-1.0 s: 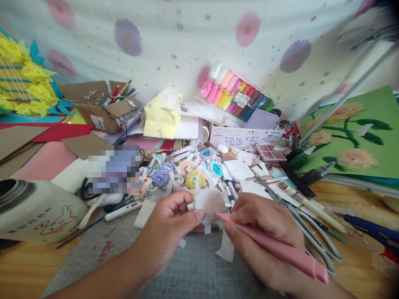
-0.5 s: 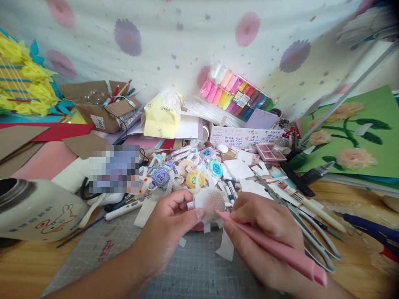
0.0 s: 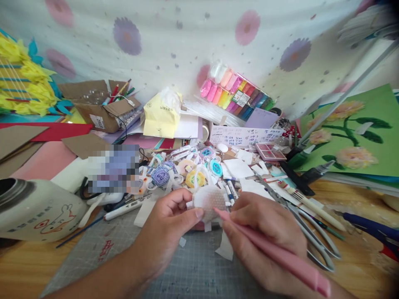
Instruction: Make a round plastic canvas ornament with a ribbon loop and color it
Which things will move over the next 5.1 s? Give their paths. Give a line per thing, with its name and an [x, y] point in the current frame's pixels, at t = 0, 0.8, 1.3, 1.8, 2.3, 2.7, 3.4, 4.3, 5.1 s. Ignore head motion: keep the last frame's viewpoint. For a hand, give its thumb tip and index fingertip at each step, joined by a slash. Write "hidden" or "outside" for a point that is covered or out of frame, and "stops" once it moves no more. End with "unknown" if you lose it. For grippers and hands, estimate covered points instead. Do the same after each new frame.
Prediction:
round white plastic canvas ornament with ribbon loop: [209, 202] [208, 202] [206, 203] [207, 202] [207, 203] [207, 204] [233, 247] [230, 267] [254, 294]
pink marker: [273, 250] [273, 245] [265, 239] [273, 239] [252, 238] [269, 235] [263, 200] [229, 206] [187, 170]
left hand: [206, 208]/[198, 211] [204, 206]/[198, 209] [203, 207]/[196, 210] [203, 206]/[195, 212] [204, 208]/[194, 214] [204, 207]/[196, 213] [204, 241]/[223, 241] [213, 274]/[211, 259] outside/[242, 296]
right hand: [229, 221]/[233, 235] [228, 217]/[232, 228] [228, 219]/[228, 226] [227, 222]/[230, 228] [230, 221]/[231, 230] [234, 217]/[236, 234] [248, 188]/[258, 199] [235, 188]/[234, 195] [200, 162]/[202, 163]

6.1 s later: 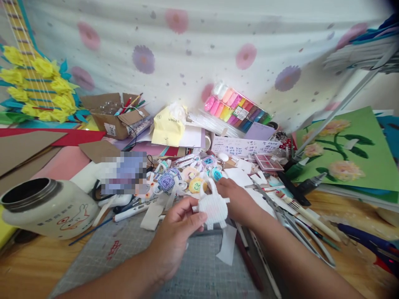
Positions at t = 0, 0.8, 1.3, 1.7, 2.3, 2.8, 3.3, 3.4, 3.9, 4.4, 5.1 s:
round white plastic canvas ornament with ribbon loop: [213, 208] [226, 232] [220, 232] [209, 211] [211, 207] [226, 198] [224, 199] stops
peach marker: hidden [243, 194] [243, 197] [280, 180] [251, 222] [274, 209] [267, 215] [267, 209] [267, 215] [267, 215] [273, 211]
left hand: [205, 210]/[205, 204] [217, 224]/[217, 222] [213, 220]/[215, 217] [201, 205]/[201, 206] [210, 208]/[207, 213] [224, 200]/[218, 204] [222, 201]/[215, 207] [222, 200]/[215, 206] [223, 201]/[216, 206] [221, 202]/[214, 207] [220, 201]/[216, 205]
right hand: [217, 198]/[216, 200] [230, 190]/[233, 198] [223, 199]/[228, 208] [266, 175]/[265, 179] [223, 212]/[230, 214] [244, 199]/[251, 203] [236, 203]/[241, 209] [237, 201]/[241, 205] [237, 201]/[241, 207] [236, 203]/[240, 205] [243, 197]/[247, 206]

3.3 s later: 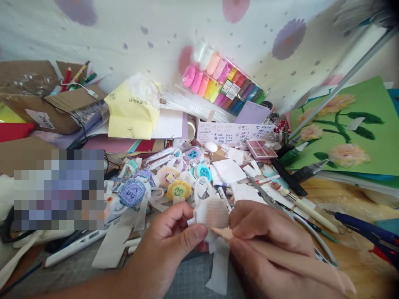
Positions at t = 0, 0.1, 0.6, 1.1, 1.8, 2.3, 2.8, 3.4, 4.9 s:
peach marker: [282, 258] [281, 246] [282, 258] [284, 258] [289, 246] [279, 254] [288, 244] [285, 247] [281, 251]
left hand: [209, 224]/[200, 230] [209, 222]/[200, 228] [209, 224]/[201, 228] [208, 226]/[197, 231] [205, 223]/[201, 226] [207, 222]/[197, 227] [206, 221]/[199, 224] [209, 222]/[201, 228] [217, 229]/[205, 237]
right hand: [230, 233]/[240, 252] [232, 230]/[240, 245] [231, 231]/[240, 250] [230, 233]/[237, 246] [240, 221]/[248, 239] [233, 230]/[238, 238] [238, 219]/[247, 240] [238, 224]/[243, 231] [233, 225]/[240, 242]

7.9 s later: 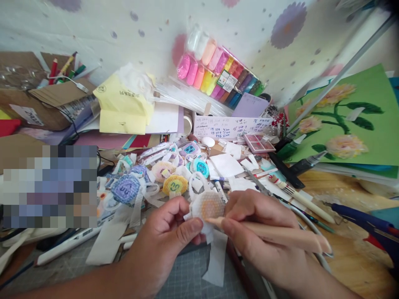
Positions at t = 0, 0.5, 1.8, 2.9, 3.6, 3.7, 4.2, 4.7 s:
peach marker: [268, 233] [268, 224] [268, 219] [267, 227] [270, 226] [270, 228] [273, 230] [275, 234]
left hand: [204, 216]/[196, 225] [202, 217]/[195, 226] [200, 215]/[196, 225] [200, 211]/[194, 220] [200, 213]/[195, 220] [199, 214]/[195, 220] [198, 211]/[196, 215] [198, 211]/[194, 218]
right hand: [224, 216]/[234, 230] [227, 214]/[238, 225] [229, 204]/[238, 214] [227, 210]/[239, 223] [228, 212]/[240, 228] [228, 213]/[241, 229] [229, 212]/[242, 230] [228, 214]/[239, 233]

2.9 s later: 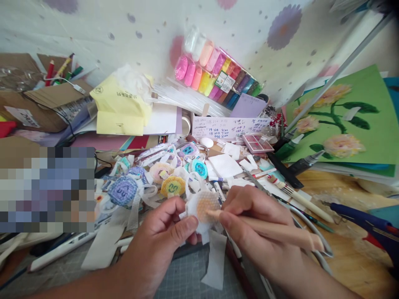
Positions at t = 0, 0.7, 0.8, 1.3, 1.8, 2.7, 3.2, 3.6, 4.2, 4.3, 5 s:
peach marker: [265, 228] [269, 227] [269, 229] [271, 232] [273, 236] [276, 238] [281, 241] [270, 247] [268, 248] [270, 249] [286, 236]
right hand: [225, 211]/[237, 225] [225, 214]/[239, 230] [226, 214]/[239, 230] [227, 214]/[240, 232] [226, 216]/[237, 235] [228, 215]/[230, 228] [230, 220]/[237, 237] [224, 222]/[231, 247] [223, 223]/[229, 245] [225, 223]/[230, 247] [235, 210]/[239, 225]

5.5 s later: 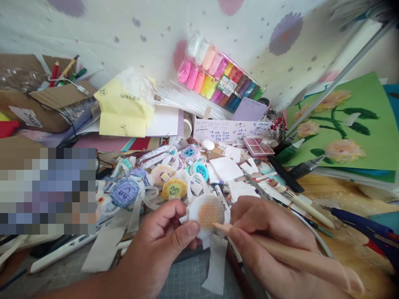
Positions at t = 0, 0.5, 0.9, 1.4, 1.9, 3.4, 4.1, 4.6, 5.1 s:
round white plastic canvas ornament with ribbon loop: [206, 214] [206, 214] [206, 214] [210, 221] [210, 218] stops
peach marker: [288, 255] [288, 249] [292, 245] [280, 256] [283, 254] [286, 247] [286, 248] stops
left hand: [200, 219]/[192, 226] [200, 220]/[193, 228] [201, 220]/[193, 230] [207, 225]/[196, 233] [207, 225]/[196, 232] [203, 217]/[198, 226] stops
right hand: [236, 225]/[242, 247] [236, 222]/[238, 240] [239, 218]/[248, 237] [232, 221]/[234, 238] [230, 230]/[240, 251] [237, 221]/[246, 243] [234, 223]/[243, 244] stops

